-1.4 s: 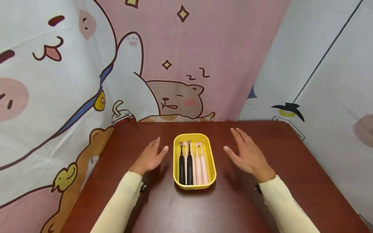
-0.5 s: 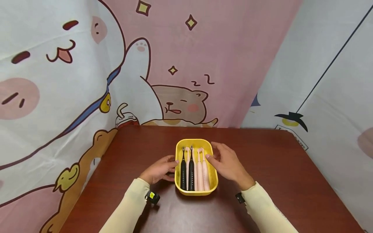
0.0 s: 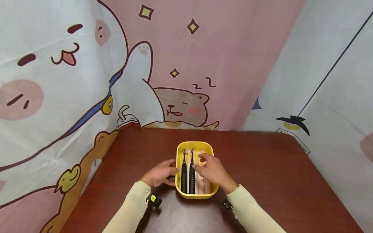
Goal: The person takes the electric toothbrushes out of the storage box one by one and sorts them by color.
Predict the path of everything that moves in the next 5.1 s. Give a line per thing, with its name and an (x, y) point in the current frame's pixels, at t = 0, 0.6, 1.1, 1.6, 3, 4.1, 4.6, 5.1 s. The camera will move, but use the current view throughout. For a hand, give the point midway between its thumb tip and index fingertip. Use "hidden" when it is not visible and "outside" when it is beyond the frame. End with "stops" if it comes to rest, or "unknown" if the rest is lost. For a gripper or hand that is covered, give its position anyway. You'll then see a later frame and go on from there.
black electric toothbrush: (192, 172) (192, 172) (192, 172) (192, 171) (194, 162) (212, 147) (221, 142) (226, 142)
right hand: (200, 161) (193, 169) (194, 173) (194, 170) (196, 158) (215, 146) (224, 142) (231, 142)

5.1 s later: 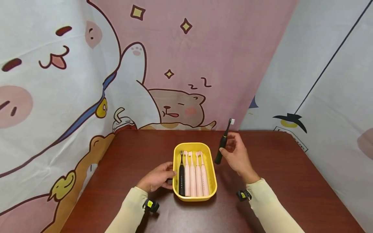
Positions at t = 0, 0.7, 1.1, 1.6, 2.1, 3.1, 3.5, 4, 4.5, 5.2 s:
black electric toothbrush: (223, 143) (230, 142) (231, 142) (231, 142) stops
right hand: (227, 142) (235, 140) (235, 141) (236, 142) (236, 143) (236, 146) (236, 147) (235, 146) (241, 139) (232, 134)

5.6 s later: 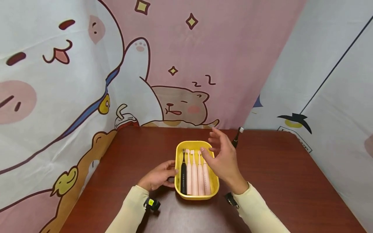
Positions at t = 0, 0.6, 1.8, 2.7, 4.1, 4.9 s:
right hand: (211, 139) (198, 149) (187, 168) (186, 177) (186, 177) (185, 172)

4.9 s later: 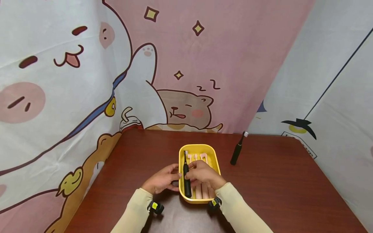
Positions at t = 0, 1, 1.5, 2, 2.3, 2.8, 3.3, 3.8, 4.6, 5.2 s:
black electric toothbrush: (186, 175) (198, 161) (212, 153) (224, 148) (230, 146) (244, 145) (255, 144) (257, 144) (255, 145) (256, 148)
right hand: (189, 175) (202, 161) (216, 155) (227, 150) (234, 149) (247, 148) (257, 147) (260, 147) (259, 147) (259, 150)

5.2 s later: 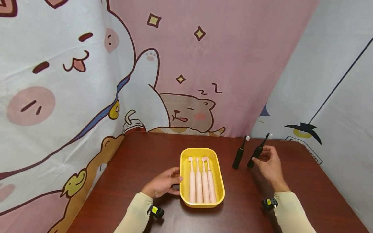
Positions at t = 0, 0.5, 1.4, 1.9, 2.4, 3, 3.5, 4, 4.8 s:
right hand: (262, 154) (260, 156) (260, 157) (259, 157) (259, 157) (266, 150) (264, 143) (234, 141) (205, 157)

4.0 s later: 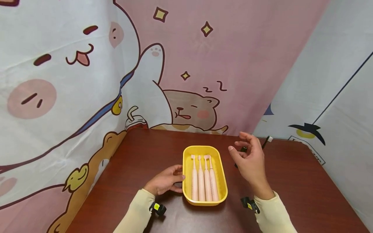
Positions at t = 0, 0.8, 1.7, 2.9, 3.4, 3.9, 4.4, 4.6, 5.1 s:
right hand: (239, 140) (208, 155) (196, 173) (193, 176) (193, 184) (195, 186) (194, 181) (193, 176) (196, 171)

